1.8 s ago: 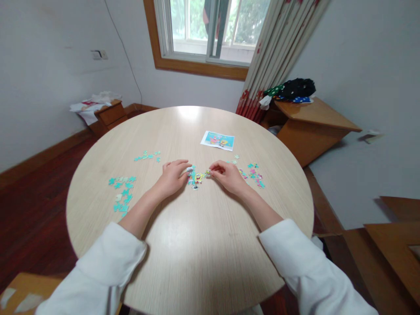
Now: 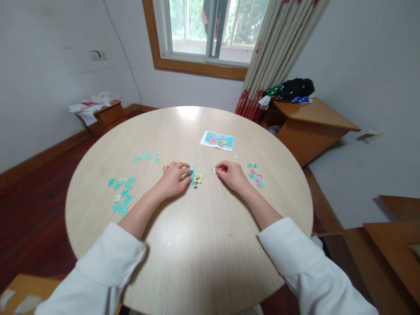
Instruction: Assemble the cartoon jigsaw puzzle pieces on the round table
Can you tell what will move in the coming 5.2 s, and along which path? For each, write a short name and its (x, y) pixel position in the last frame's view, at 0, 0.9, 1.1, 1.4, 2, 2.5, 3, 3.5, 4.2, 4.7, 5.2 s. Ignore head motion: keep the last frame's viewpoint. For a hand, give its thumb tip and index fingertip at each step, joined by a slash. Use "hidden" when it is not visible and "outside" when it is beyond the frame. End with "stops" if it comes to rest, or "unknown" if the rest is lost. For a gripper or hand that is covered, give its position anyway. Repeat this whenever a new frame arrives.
whitish puzzle piece: hidden (238, 184) (238, 184) (238, 184) (238, 184) (236, 183) (236, 179) (235, 178) (217, 174) (205, 176) (199, 177)
left hand: (191, 177)/(194, 174) (190, 177)/(194, 175) (189, 177)/(193, 175) (189, 177)/(193, 175) (188, 177)/(193, 175) (186, 175)/(193, 175) (187, 175)/(193, 174) (187, 176)/(193, 174) (188, 175)/(194, 175) (190, 171)/(193, 171) (202, 177)/(199, 177)
right hand: (218, 171)/(215, 171) (246, 164)/(243, 165) (249, 168)/(248, 170) (248, 172)/(247, 172) (238, 185)/(241, 183) (235, 181)/(238, 180) (235, 181)/(236, 180) (235, 182)/(234, 179) (215, 170)/(214, 168) (203, 175)/(204, 170) (198, 178)/(200, 172)

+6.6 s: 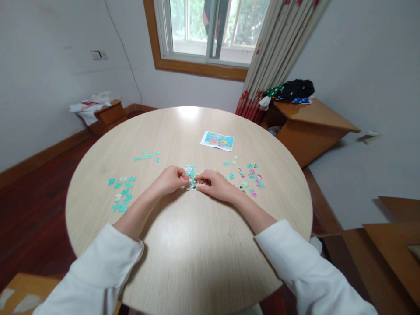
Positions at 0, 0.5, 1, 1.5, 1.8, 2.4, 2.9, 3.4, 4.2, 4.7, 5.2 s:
left hand: (188, 184)/(187, 185) (188, 184)/(186, 185) (189, 183)/(186, 183) (188, 183)/(185, 183) (188, 182)/(185, 183) (186, 181)/(186, 183) (191, 181)/(191, 173) (191, 188)/(194, 181) (190, 182)/(194, 181) (186, 178)/(192, 177) (178, 175)/(188, 173)
right hand: (198, 188)/(193, 183) (198, 187)/(192, 184) (197, 188)/(192, 184) (197, 187)/(191, 184) (197, 187)/(191, 183) (196, 187)/(191, 183) (198, 188)/(192, 185) (196, 189)/(192, 185) (196, 189)/(192, 184) (196, 189)/(191, 183) (203, 179)/(199, 178)

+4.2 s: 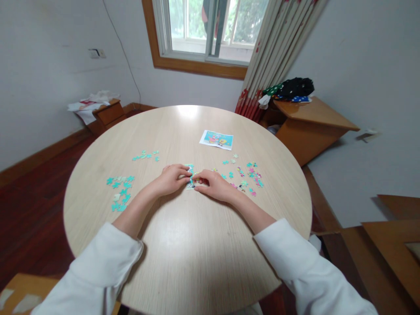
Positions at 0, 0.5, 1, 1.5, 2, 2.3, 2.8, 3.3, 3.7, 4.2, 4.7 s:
partly assembled cartoon puzzle section: (192, 178) (192, 178) (192, 178) (193, 181) (196, 191) stops
whitish puzzle piece: (189, 188) (189, 188) (188, 187) (190, 191) (195, 203) stops
left hand: (189, 180)/(194, 179) (186, 176)/(192, 175) (178, 174)/(188, 171) (177, 176)/(186, 175) (179, 177)/(186, 178) (177, 179)/(185, 179) stops
right hand: (196, 188)/(192, 182) (196, 188)/(191, 182) (202, 177)/(199, 176) (227, 163)/(223, 163) (234, 166)/(228, 164) (242, 166)/(237, 165) (248, 169)/(242, 167) (239, 177)/(238, 173) stops

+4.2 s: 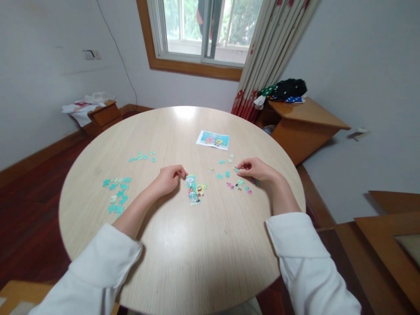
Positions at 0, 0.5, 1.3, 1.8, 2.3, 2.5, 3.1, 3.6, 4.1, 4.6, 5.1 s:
pink and teal puzzle piece: (237, 170) (237, 170) (237, 170) (226, 171) (222, 174) (222, 174) (222, 175) (221, 175) (221, 175) (225, 165) (220, 169)
right hand: (236, 176)/(237, 171) (236, 175)/(237, 171) (235, 175)/(239, 171) (224, 170)/(224, 166) (221, 172)/(220, 171) (222, 172)/(220, 172) (222, 173)/(220, 173) (222, 172)/(219, 173) (223, 172)/(220, 173) (229, 163)/(225, 163) (235, 161)/(231, 161)

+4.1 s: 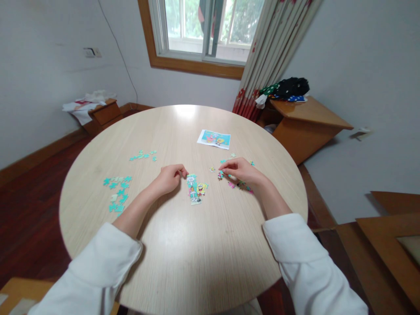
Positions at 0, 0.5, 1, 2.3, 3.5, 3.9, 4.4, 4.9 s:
pink and teal puzzle piece: (220, 175) (225, 165) (219, 169) hidden hidden hidden hidden hidden
right hand: (222, 173)/(219, 173) (229, 163)/(224, 163) (235, 161)/(231, 161) (212, 168)/(213, 166) (212, 171)/(213, 170) stops

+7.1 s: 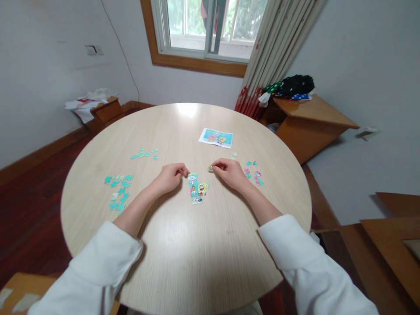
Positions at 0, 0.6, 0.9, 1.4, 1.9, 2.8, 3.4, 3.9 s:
yellow-green puzzle piece: (211, 168) (208, 170) (200, 176) (198, 177) (195, 176) (191, 197) stops
left hand: (177, 177)/(185, 178) (179, 175)/(186, 177) (190, 172)/(192, 173) (198, 176)/(197, 179) (196, 177)/(195, 178) (192, 197)/(189, 197) (196, 201)/(188, 198) (194, 201)/(189, 199)
right hand: (213, 168)/(210, 169) (211, 170)/(208, 169) (202, 176)/(202, 175) (199, 178)/(202, 176) (202, 175)/(204, 172) (202, 175)/(204, 173) (202, 175)/(203, 173) (198, 195)/(195, 189)

